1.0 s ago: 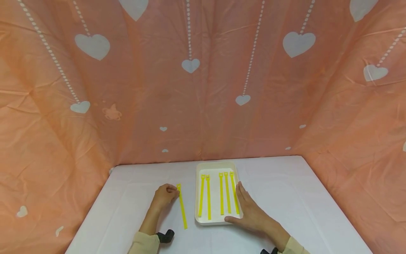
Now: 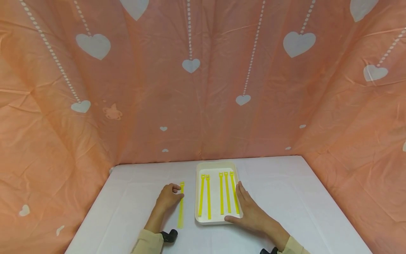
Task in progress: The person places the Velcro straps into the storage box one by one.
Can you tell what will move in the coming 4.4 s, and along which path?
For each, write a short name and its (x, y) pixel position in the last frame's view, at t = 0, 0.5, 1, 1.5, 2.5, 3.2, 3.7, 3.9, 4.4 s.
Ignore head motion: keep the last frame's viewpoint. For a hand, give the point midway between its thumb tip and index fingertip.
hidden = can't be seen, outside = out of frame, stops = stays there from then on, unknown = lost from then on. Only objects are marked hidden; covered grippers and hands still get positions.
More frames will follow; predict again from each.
yellow Velcro strap: (181, 205) (177, 200) (183, 189) (183, 189) (176, 197) (184, 193) (190, 190) (194, 187) (203, 186)
left hand: (178, 193) (178, 192) (178, 192) (177, 192) (177, 188) (182, 184) (188, 179) (191, 177) (200, 176)

